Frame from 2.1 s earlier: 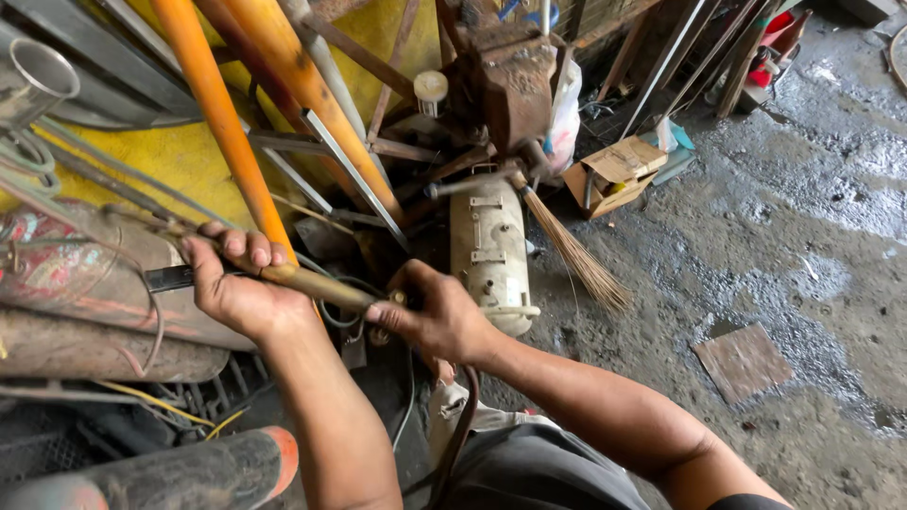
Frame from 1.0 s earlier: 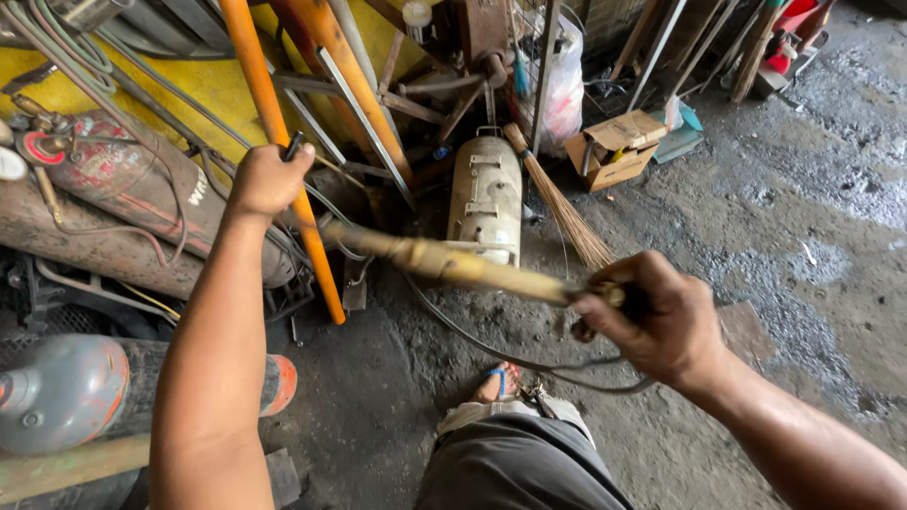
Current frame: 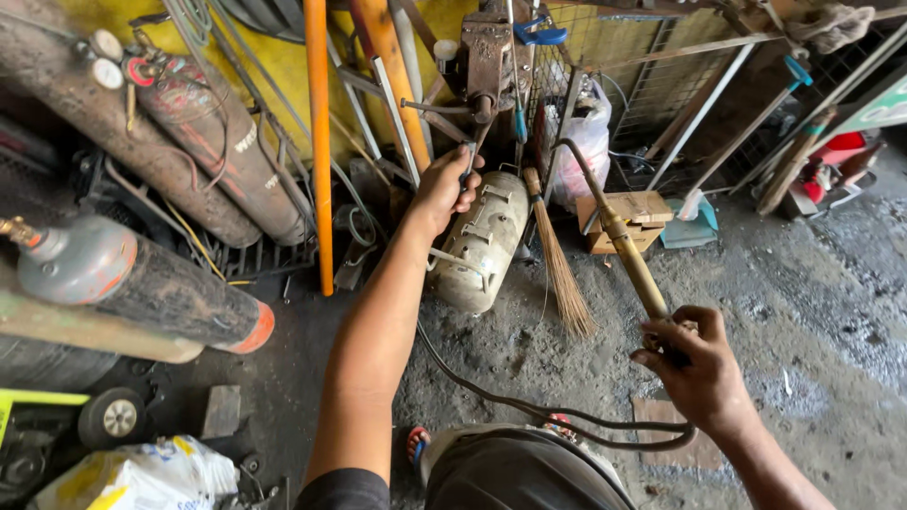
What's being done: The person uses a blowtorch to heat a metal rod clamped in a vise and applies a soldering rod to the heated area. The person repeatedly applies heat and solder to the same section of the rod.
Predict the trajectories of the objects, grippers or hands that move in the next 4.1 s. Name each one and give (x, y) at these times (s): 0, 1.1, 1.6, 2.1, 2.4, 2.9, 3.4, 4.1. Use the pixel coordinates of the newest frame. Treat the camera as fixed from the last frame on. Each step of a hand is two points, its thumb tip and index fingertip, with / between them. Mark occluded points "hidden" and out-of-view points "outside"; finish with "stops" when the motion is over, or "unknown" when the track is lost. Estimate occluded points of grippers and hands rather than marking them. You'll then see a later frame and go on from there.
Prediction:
brass gas blowtorch: (616, 234) (719, 152) (805, 96) (851, 81) (799, 103) (832, 110) (827, 104) (830, 102)
small black lighter: (469, 157) (610, 47) (639, 154) (660, 236) (831, 122) (857, 123) (852, 117) (845, 118)
left hand: (467, 146)/(480, 163) (602, 20)/(620, 67) (621, 271)/(625, 302) (687, 239)/(659, 261) (813, 123)/(832, 132) (890, 117)/(872, 132) (888, 113)/(867, 127) (878, 111)/(859, 124)
right hand: (635, 362)/(644, 329) (721, 289)/(735, 256) (772, 234)/(790, 207) (809, 228)/(826, 200) (790, 245)/(793, 216) (810, 250)/(808, 227) (810, 246)/(808, 222) (870, 241)/(852, 188)

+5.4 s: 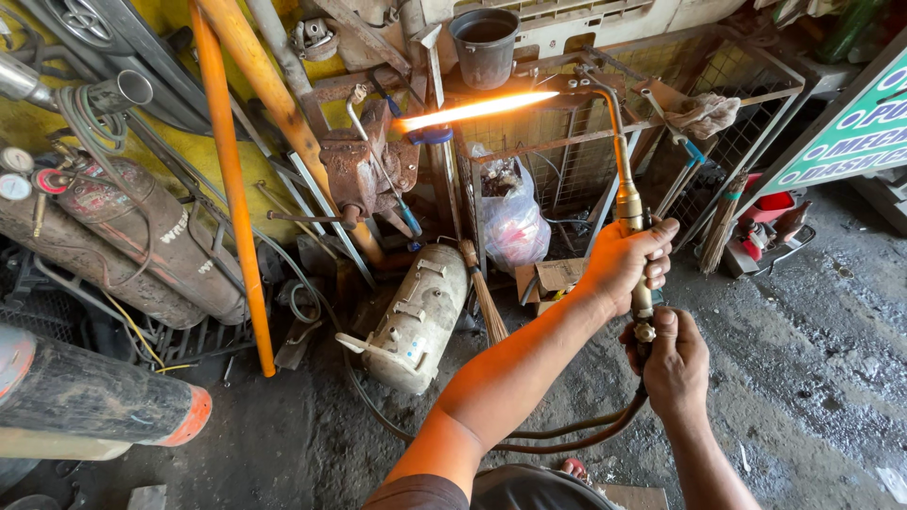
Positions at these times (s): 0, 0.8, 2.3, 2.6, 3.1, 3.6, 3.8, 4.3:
brass gas blowtorch: (629, 213) (586, 147) (604, 146) (602, 149) (601, 148) (614, 164) (596, 159) (512, 179)
left hand: (672, 222)/(664, 232) (626, 141)/(615, 156) (648, 152)/(639, 162) (648, 154)/(641, 164) (647, 153)/(641, 164) (654, 174)/(644, 183) (637, 172)/(627, 184) (545, 210)/(486, 180)
right hand: (668, 309)/(646, 321) (638, 228)/(621, 242) (640, 240)/(622, 252) (639, 242)/(622, 254) (639, 242)/(621, 253) (633, 236)/(631, 233) (602, 226)/(607, 213) (521, 230)/(524, 236)

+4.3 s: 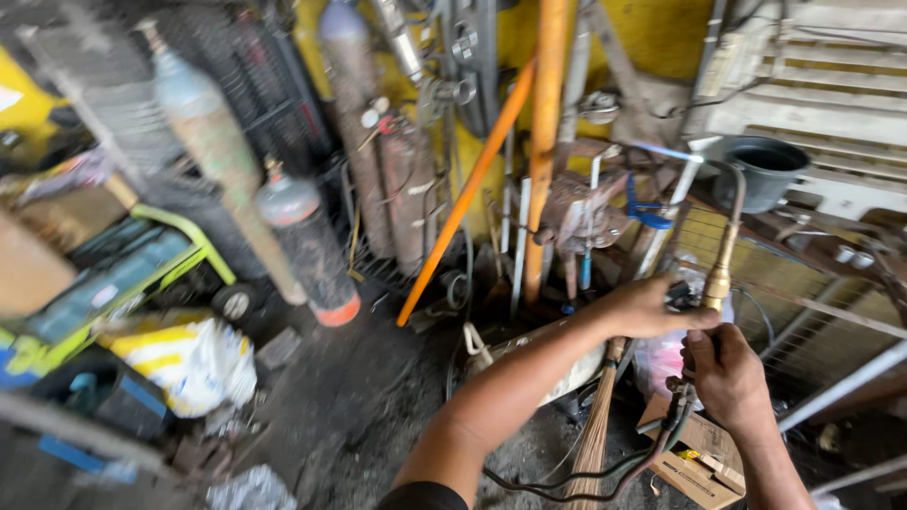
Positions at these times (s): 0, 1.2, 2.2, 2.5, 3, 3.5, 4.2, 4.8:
brass gas blowtorch: (716, 286) (511, 441) (324, 483) (315, 506) outside outside outside outside
small black lighter: (680, 296) outside hidden hidden hidden outside outside outside
left hand: (731, 325)/(688, 275) (13, 249)/(21, 263) unknown
right hand: (695, 334)/(696, 343) (486, 447)/(495, 459) (297, 489)/(319, 491) (293, 505)/outside outside outside outside outside

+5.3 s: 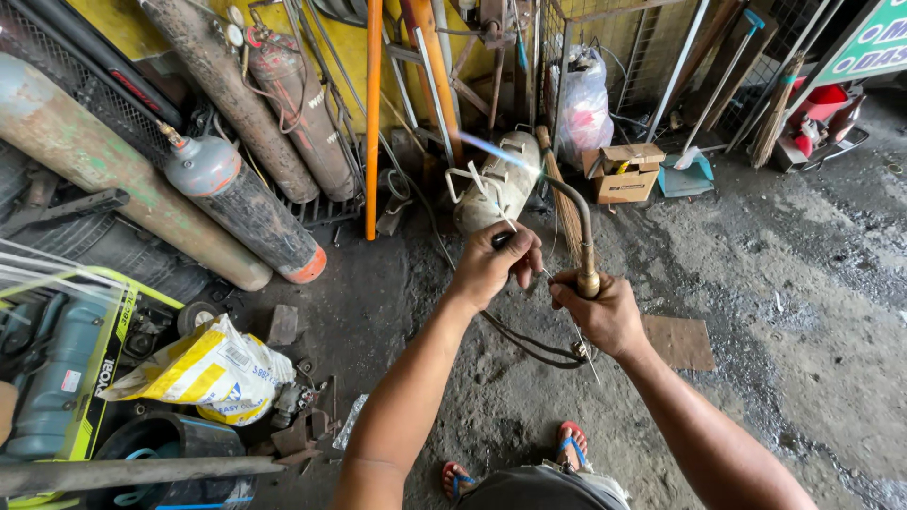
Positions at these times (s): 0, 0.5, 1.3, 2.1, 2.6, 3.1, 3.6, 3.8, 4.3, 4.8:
brass gas blowtorch: (588, 282) (611, 267) (675, 145) (631, 40) (600, 4) (561, 23) (535, 15) stops
small black lighter: (502, 239) (519, 253) (434, 154) outside outside outside outside outside stops
thin silver soldering rod: (536, 264) (511, 236) (409, 137) outside outside outside outside outside outside outside
left hand: (527, 237)/(536, 248) (554, 252)/(559, 251) (434, 128)/(431, 122) outside outside outside outside outside stops
right hand: (556, 289)/(553, 284) (577, 275)/(572, 279) (653, 147)/(656, 149) (636, 32)/(622, 56) outside/(596, 14) (557, 23)/(560, 22) (528, 15)/(537, 16) (533, 21)/(543, 22) stops

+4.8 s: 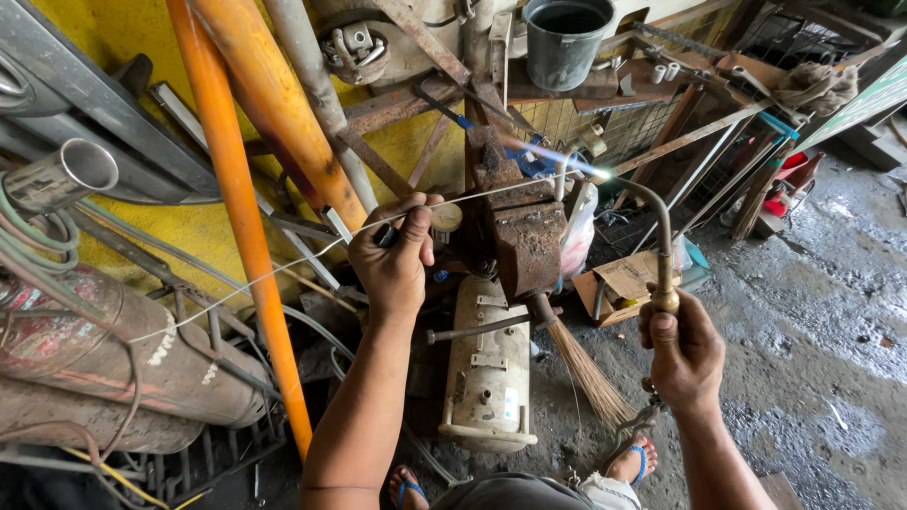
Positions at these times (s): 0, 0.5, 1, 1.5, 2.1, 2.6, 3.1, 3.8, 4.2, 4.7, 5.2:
brass gas blowtorch: (665, 299) (675, 308) (674, 315) (662, 310) (645, 285) (631, 279) (629, 287) (627, 275) (620, 276) stops
small black lighter: (384, 235) (339, 254) (339, 252) (318, 263) (363, 242) (375, 236) (391, 230) (387, 216) (390, 219) stops
thin silver soldering rod: (351, 234) (310, 255) (310, 251) (289, 263) (336, 238) (348, 230) (364, 226) (366, 210) (368, 213) (366, 215) (371, 225)
left hand: (421, 212)/(419, 200) (359, 234)/(357, 230) (361, 233)/(358, 228) (344, 234)/(340, 228) (398, 216)/(391, 206) (409, 209)/(404, 200) (427, 206)/(423, 194) (421, 191)/(418, 181) (424, 194)/(420, 185) (420, 196)/(419, 186) (425, 203)/(424, 196)
right hand: (660, 315)/(656, 291) (670, 319)/(663, 296) (667, 327)/(662, 305) (657, 324)/(652, 304) (640, 298)/(634, 279) (627, 291)/(623, 275) (626, 298)/(620, 288) (622, 289)/(620, 275) (615, 289)/(614, 276) stops

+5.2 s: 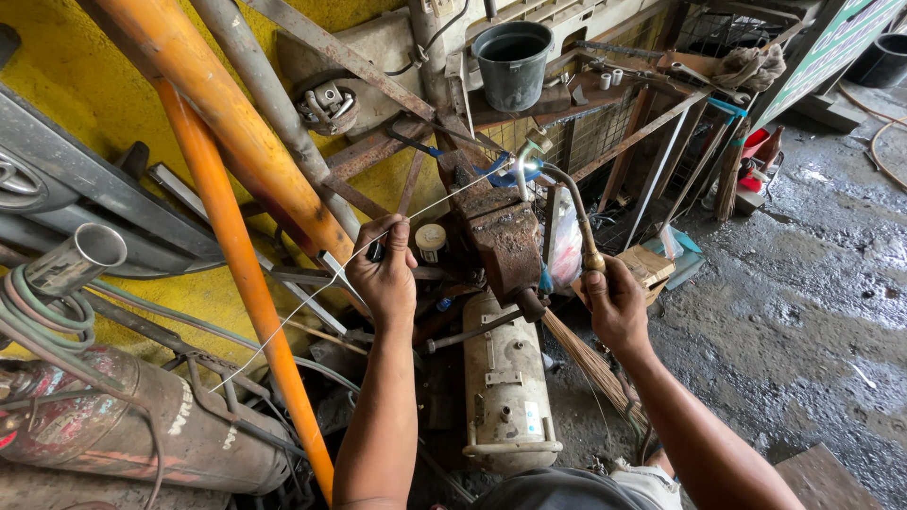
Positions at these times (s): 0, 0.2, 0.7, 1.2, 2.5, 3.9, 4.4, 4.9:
small black lighter: (376, 251) (377, 251) (379, 251) (379, 256) (386, 263) (389, 266) stops
thin silver soldering rod: (357, 252) (358, 251) (359, 253) (359, 258) (369, 266) (374, 267) stops
left hand: (403, 224)/(402, 220) (404, 225)/(403, 220) (407, 227)/(405, 221) (408, 229)/(406, 224) (414, 235)/(409, 230) (417, 241)/(411, 234) stops

